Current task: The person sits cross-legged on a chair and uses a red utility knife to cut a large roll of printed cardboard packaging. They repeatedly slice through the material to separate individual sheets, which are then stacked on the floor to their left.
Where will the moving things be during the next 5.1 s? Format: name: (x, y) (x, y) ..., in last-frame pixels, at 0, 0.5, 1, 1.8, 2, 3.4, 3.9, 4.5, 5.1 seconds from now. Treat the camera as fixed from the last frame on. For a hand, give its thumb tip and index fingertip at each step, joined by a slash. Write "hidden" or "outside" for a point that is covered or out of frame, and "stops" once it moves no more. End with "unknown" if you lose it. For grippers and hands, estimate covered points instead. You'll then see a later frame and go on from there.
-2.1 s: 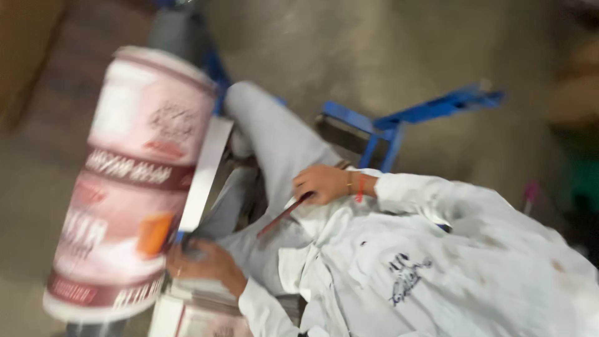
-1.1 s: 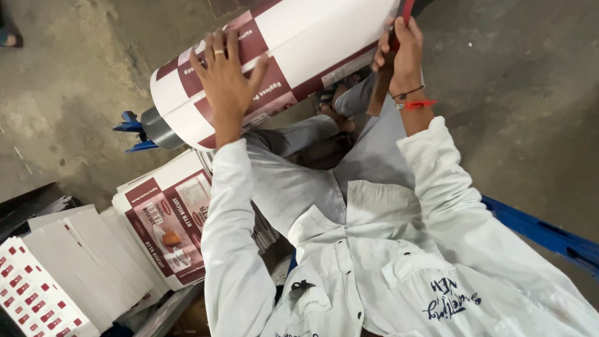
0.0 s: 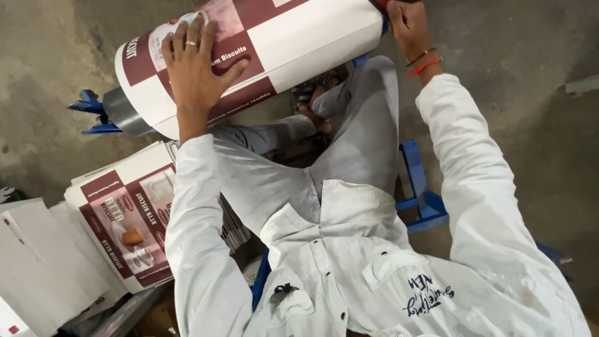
red knife with wooden handle: (386, 5) outside (375, 26) (327, 84) (255, 142) (381, 51) (345, 39) (360, 43) (345, 53)
bunch of printed biscuit carton sheets: hidden hidden hidden hidden hidden hidden (221, 34) (208, 30) (207, 28)
right hand: (390, 3)/(392, 26) (397, 1)/(400, 23) (381, 28)/(384, 31) (331, 96)/(329, 92) (269, 151)/(252, 136) (383, 57)/(380, 45) (344, 18)/(336, 26) (371, 11)/(362, 14) (347, 22)/(338, 32)

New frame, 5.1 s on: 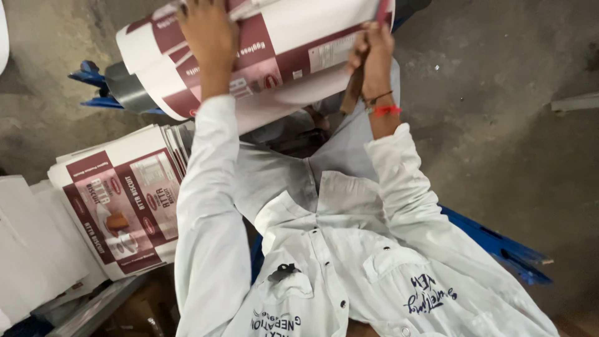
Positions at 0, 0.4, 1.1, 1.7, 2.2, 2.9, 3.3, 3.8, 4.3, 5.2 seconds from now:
red knife with wooden handle: (367, 54) (322, 97) (333, 68) (334, 65) (328, 98) (355, 56) (322, 74) (310, 109) (379, 52) (336, 83)
bunch of printed biscuit carton sheets: (229, 11) (266, 32) (238, 23) (239, 15) (264, 29) (259, 23) (259, 26) (262, 39) (258, 14) (264, 32)
left hand: (225, 21)/outside (232, 51)/(232, 16) (233, 37)/(222, 4) (234, 40)/(224, 6) (250, 59)/(233, 20) (243, 56)/(234, 19) (245, 52)/(235, 14) (250, 72)/(242, 30) (241, 31)/outside (256, 72)/(247, 37)
right hand: (374, 24)/(362, 33) (321, 60)/(314, 69) (339, 56)/(330, 64) (340, 55)/(329, 62) (326, 66)/(320, 77) (358, 49)/(347, 54) (329, 71)/(320, 77) (309, 88)/(305, 99) (386, 27)/(376, 35) (343, 52)/(337, 64)

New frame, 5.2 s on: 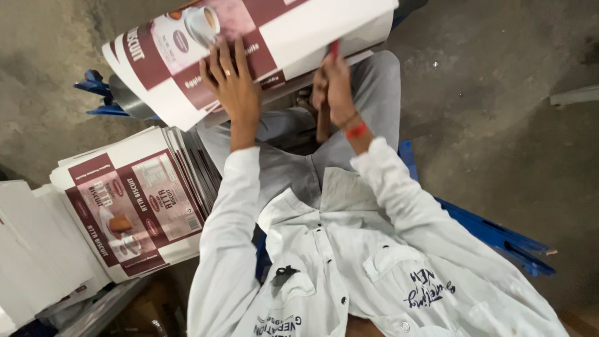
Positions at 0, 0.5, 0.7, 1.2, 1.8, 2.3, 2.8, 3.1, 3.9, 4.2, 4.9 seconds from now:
red knife with wooden handle: (328, 86) (381, 45) (341, 65) (372, 52) (341, 66) (323, 107) (322, 82) (332, 91) (314, 88) (307, 99) (355, 188)
roll of printed cardboard packaging: (264, 64) (263, 60) (265, 62) (262, 64) (263, 62) (266, 76) (270, 70) (269, 67) (274, 69) (270, 69) (279, 64)
bunch of printed biscuit carton sheets: (253, 37) (238, 22) (243, 37) (237, 19) (238, 21) (245, 37) (254, 38) (248, 27) (254, 32) (242, 34) (251, 22)
left hand: (247, 78)/(235, 44) (228, 36)/(215, 5) (243, 60)/(230, 30) (222, 40)/(206, 8) (226, 49)/(206, 12) (226, 72)/(217, 34) (231, 66)/(227, 38) (241, 66)/(219, 26) (243, 60)/(229, 28) (237, 59)/(222, 29) (234, 53)/(233, 30)
right hand: (334, 54)/(329, 66) (389, 12)/(382, 25) (346, 36)/(337, 50) (376, 24)/(368, 36) (348, 48)/(341, 59) (314, 76)/(310, 90) (330, 47)/(321, 58) (334, 59)/(332, 75) (315, 69)/(308, 82) (304, 85)/(301, 97) (344, 185)/(341, 184)

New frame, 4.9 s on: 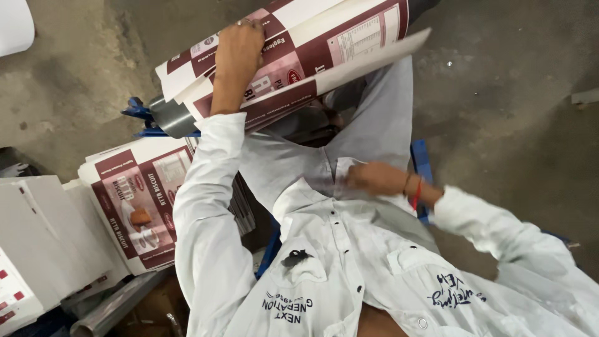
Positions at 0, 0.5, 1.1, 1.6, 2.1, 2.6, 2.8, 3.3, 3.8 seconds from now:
red knife with wooden handle: (360, 185) (348, 177) stops
roll of printed cardboard packaging: (295, 64) hidden hidden hidden hidden (176, 44) stops
bunch of printed biscuit carton sheets: (271, 23) (290, 65) (281, 74) (291, 56) (292, 46) (320, 49) (343, 62) (335, 59) (303, 79)
left hand: (253, 52)/(254, 30) (263, 101)/(263, 82) (274, 135)/(274, 121) (249, 119)/(234, 130) (238, 116)/(215, 115) (184, 117)/(206, 102) (185, 132)/(223, 134) (188, 135)/(201, 109) (223, 158)/(220, 152)
right hand: (350, 183)/(348, 182) (451, 36)/(398, 48) (388, 26)/(384, 24) (385, 14)/(378, 9) (382, 30)/(383, 17) (417, 76)/(430, 71) (441, 115)/(438, 103) (445, 98)/(440, 82) (306, 204)/(301, 191)

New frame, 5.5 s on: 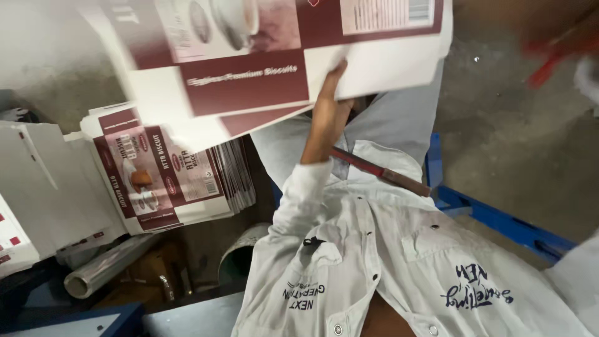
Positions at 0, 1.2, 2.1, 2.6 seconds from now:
bunch of printed biscuit carton sheets: (276, 47) (347, 6) (371, 27) outside
left hand: (335, 78)/(343, 72) (344, 106)/(346, 109) outside (205, 52)/(197, 27)

